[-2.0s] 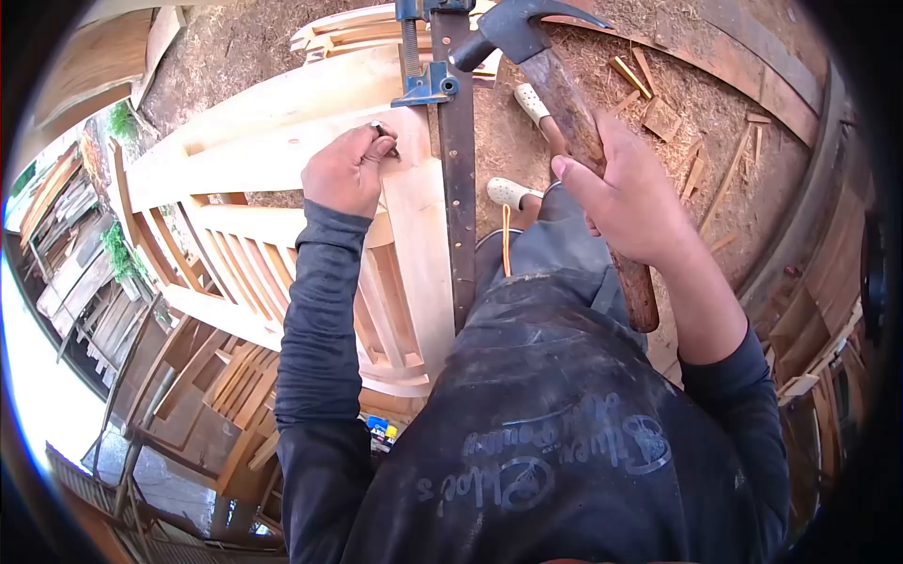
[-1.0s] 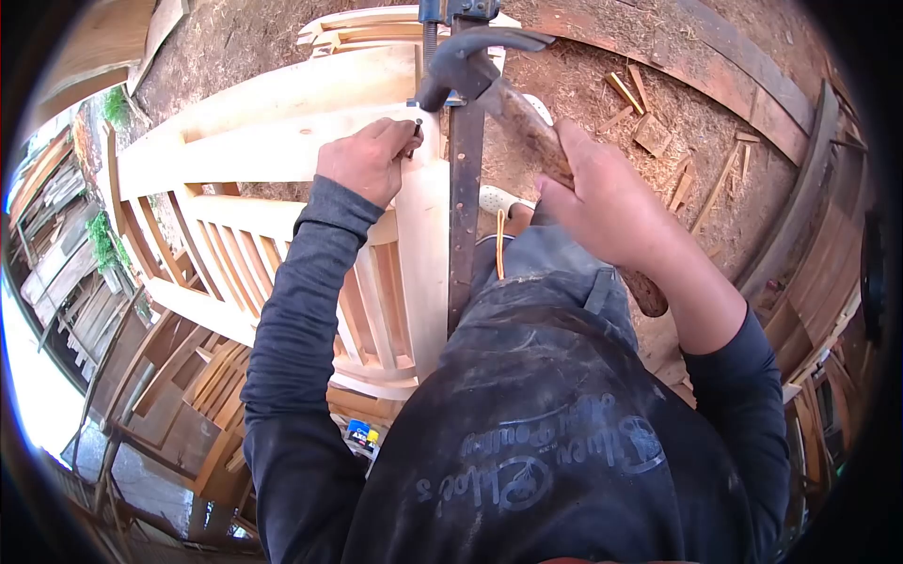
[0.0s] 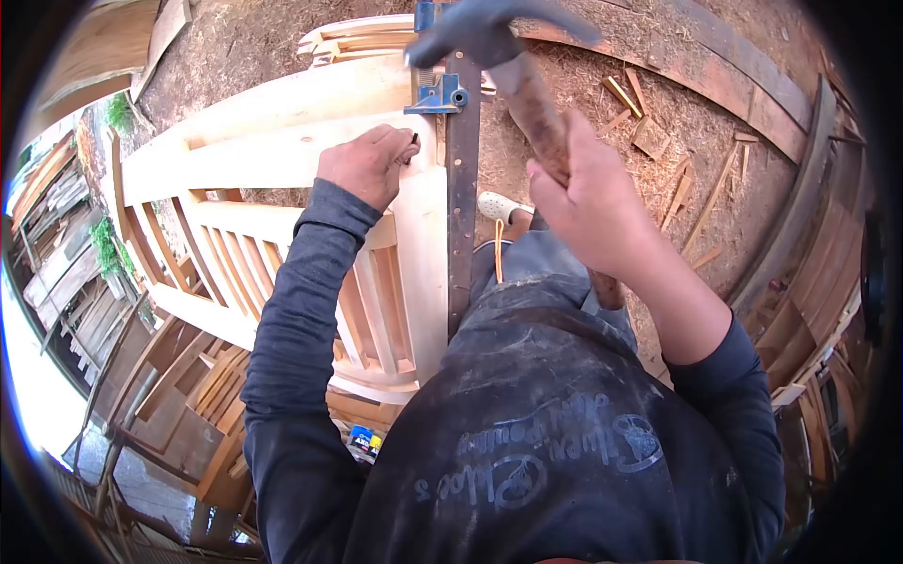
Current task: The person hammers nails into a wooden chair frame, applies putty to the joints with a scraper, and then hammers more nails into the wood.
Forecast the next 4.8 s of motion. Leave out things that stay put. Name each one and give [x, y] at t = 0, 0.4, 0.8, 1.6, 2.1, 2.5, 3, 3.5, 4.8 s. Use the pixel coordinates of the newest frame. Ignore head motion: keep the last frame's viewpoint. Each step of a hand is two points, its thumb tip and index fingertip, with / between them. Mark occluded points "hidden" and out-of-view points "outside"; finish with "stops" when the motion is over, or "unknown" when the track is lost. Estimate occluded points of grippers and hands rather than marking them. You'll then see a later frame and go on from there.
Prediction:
claw hammer with wooden handle: [543, 130] [531, 156] [628, 143] [248, 328] [338, 415] [335, 402] [345, 382] [340, 397] [201, 190]
thin metal nail punch: [412, 144] [413, 137] [327, 64] [397, 329] [415, 376] [399, 380] [386, 383] hidden hidden
left hand: [406, 148]/[404, 148] [407, 149]/[405, 143] [355, 47]/[370, 48] [389, 376]/[401, 378] [406, 375]/[407, 367] [397, 387]/[390, 385] [387, 382]/[379, 380] [375, 377]/[364, 372] [377, 385]/[372, 389]
right hand: [538, 169]/[550, 141] [542, 190]/[554, 164] [616, 168]/[627, 155] [289, 307]/[276, 274] [364, 405]/[344, 383] [361, 393]/[341, 374] [379, 382]/[361, 359] [371, 401]/[354, 379] [229, 185]/[217, 135]

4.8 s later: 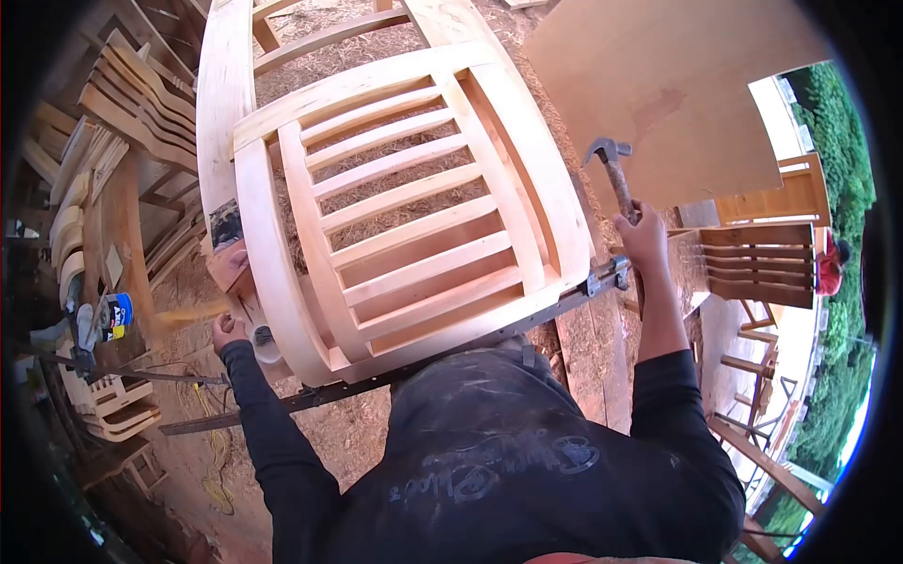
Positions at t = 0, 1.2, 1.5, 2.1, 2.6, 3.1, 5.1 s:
claw hammer with wooden handle: [626, 206] hidden hidden hidden [557, 197] stops
slatted wooden chair frame: [406, 211] [404, 212] [407, 220] [380, 257] [329, 394] [299, 405] hidden
long metal bar clamp with blue jaws: [423, 367] [415, 377] [403, 365] [394, 419] [397, 525] [398, 550] hidden
left hand: [238, 316]/[224, 312] [275, 404]/[293, 398] [285, 387]/[291, 391] [261, 458]/[268, 463] unknown
right hand: [618, 217]/[631, 206] [475, 172]/[488, 180] [468, 184]/[475, 180] [476, 244]/[480, 232] [436, 335]/[430, 315] [377, 331]/[370, 324] unknown

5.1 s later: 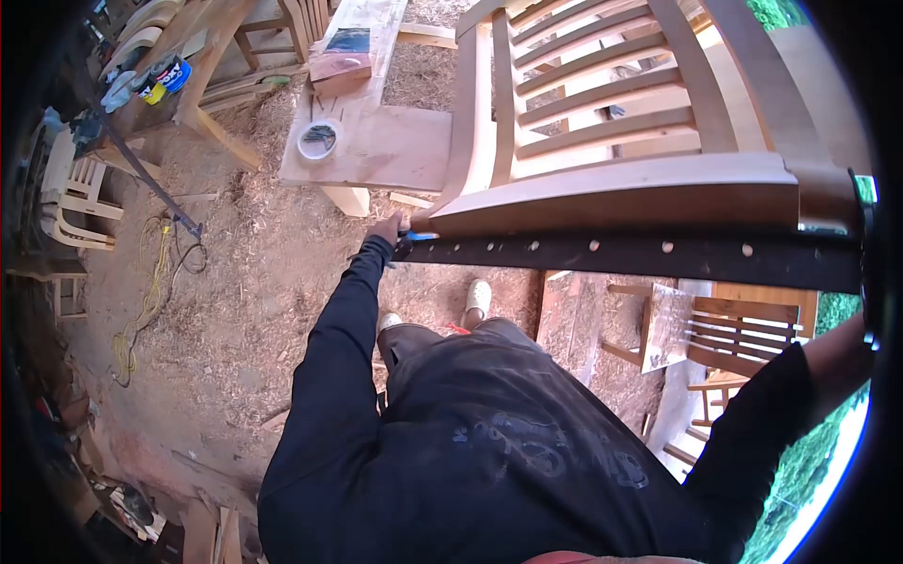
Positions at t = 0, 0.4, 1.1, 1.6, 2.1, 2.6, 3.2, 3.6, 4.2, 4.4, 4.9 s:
claw hammer with wooden handle: [653, 152] [653, 152] [653, 152] [653, 152] [653, 152] [653, 152] [653, 152] [653, 152] [665, 165] [675, 162] [685, 160]
slatted wooden chair frame: hidden [607, 119] [546, 169] [536, 171] [522, 159] [516, 158] [506, 161] [509, 162] [503, 142] stops
long metal bar clamp with blue jaws: hidden [696, 239] [614, 288] [591, 308] [585, 309] [588, 302] [574, 313] [623, 286] [631, 285] stops

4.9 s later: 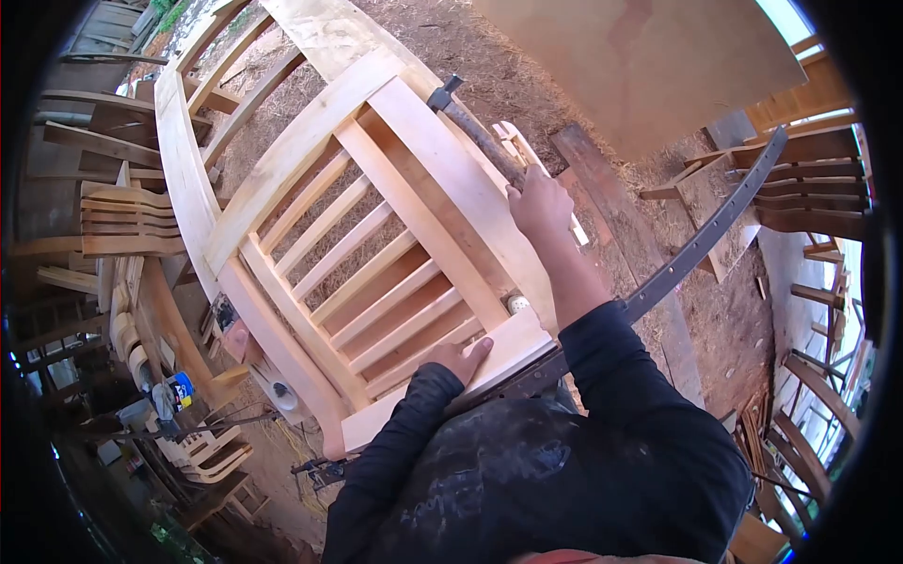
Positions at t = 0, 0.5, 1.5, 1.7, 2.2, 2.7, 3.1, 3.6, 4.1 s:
claw hammer with wooden handle: [497, 155] [507, 140] [651, 280] [609, 323] [521, 300] [409, 322] [357, 343] stops
slatted wooden chair frame: [364, 268] [370, 272] [381, 253] [382, 269] [371, 259] [374, 252] stops
square wooden board with pink putty: [237, 340] [237, 340] [237, 340] [237, 340] [237, 340] [237, 340] [237, 340] [235, 337] [187, 384]
flat dark metal scraper: [224, 314] [224, 314] [224, 314] [224, 314] [224, 314] [224, 314] [224, 314] [223, 312] [184, 329]
left hand: [489, 340]/[463, 360] [486, 348]/[463, 363] [478, 342]/[454, 337] [474, 379]/[446, 342] [468, 397]/[438, 364] [318, 459]/[308, 450] [227, 354]/[238, 354] [218, 327]/[231, 325] [189, 384]/[195, 365]
right hand: [511, 190]/[533, 181] [524, 161]/[541, 149] [609, 350]/[621, 341] [576, 376]/[584, 365] [546, 325]/[560, 302] [450, 311]/[445, 289] [330, 296]/[320, 280] [216, 310]/[206, 297] [187, 345]/[188, 332]

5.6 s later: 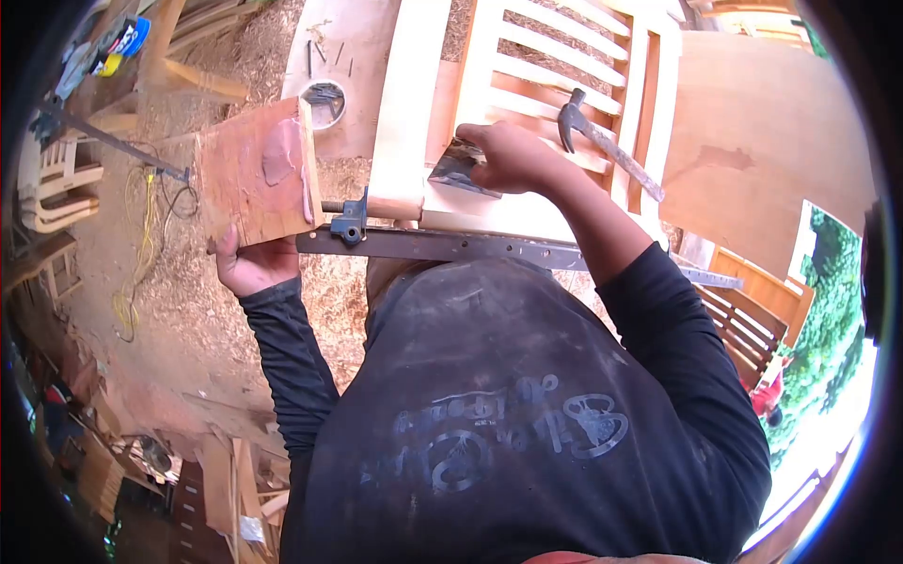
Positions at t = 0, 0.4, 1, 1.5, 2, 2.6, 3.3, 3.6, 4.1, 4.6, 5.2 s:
square wooden board with pink putty: [260, 172] [265, 169] [273, 167] [271, 183] [293, 167] [242, 176] [269, 207] [275, 212] [276, 211] [278, 214] [274, 222]
flat dark metal scraper: [464, 169] [461, 168] [465, 202] [468, 181] [458, 180] [443, 159] [422, 144] [438, 157] [437, 160] [443, 141] [465, 183]
left hand: [227, 228]/[233, 187] [231, 231]/[233, 192] [240, 227]/[242, 188] [235, 247]/[238, 203] [253, 230]/[260, 181] [213, 245]/[233, 193] [243, 267]/[247, 230] [250, 272]/[252, 234] [251, 272]/[253, 234] [256, 275]/[255, 237] [250, 284]/[252, 243]
right hand: [482, 167]/[469, 149] [460, 161]/[443, 145] [470, 192]/[455, 177] [465, 174]/[451, 159] [469, 188]/[446, 174] [479, 172]/[451, 162] [449, 122]/[417, 144] [458, 146]/[432, 165] [463, 141]/[433, 165] [449, 138]/[433, 131] [458, 177]/[437, 160]

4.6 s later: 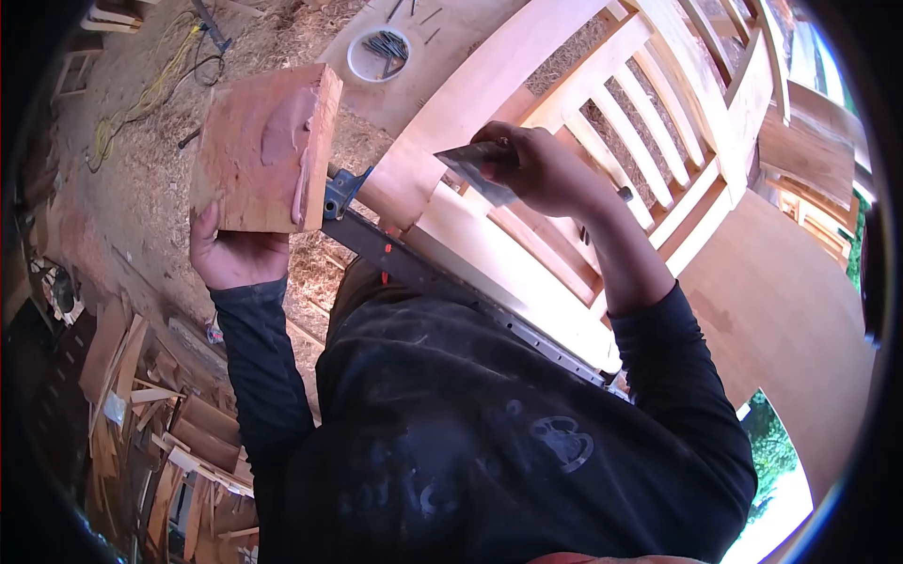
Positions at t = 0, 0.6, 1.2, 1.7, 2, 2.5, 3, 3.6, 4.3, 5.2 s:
square wooden board with pink putty: [265, 151] [259, 154] [259, 157] [255, 168] [239, 195] [252, 175] [265, 158] [267, 166] stops
flat dark metal scraper: [478, 169] [473, 226] [481, 227] [440, 218] [416, 241] [493, 198] [468, 213] [480, 206] [486, 185] [468, 190]
left hand: [209, 206]/[233, 158] [200, 210]/[228, 163] [195, 213]/[228, 164] [195, 226]/[222, 166] [191, 248]/[213, 191] [202, 233]/[224, 181] [210, 209]/[232, 161] [210, 213]/[233, 165] [218, 208]/[237, 165] [222, 210]/[239, 162]
right hand: [487, 173]/[475, 154] [472, 217]/[461, 186] [485, 225]/[478, 192] [487, 222]/[449, 214] [453, 222]/[411, 237] [507, 208]/[489, 176] [475, 190]/[472, 199] [483, 186]/[478, 187] [482, 171]/[473, 158] [483, 202]/[472, 189]

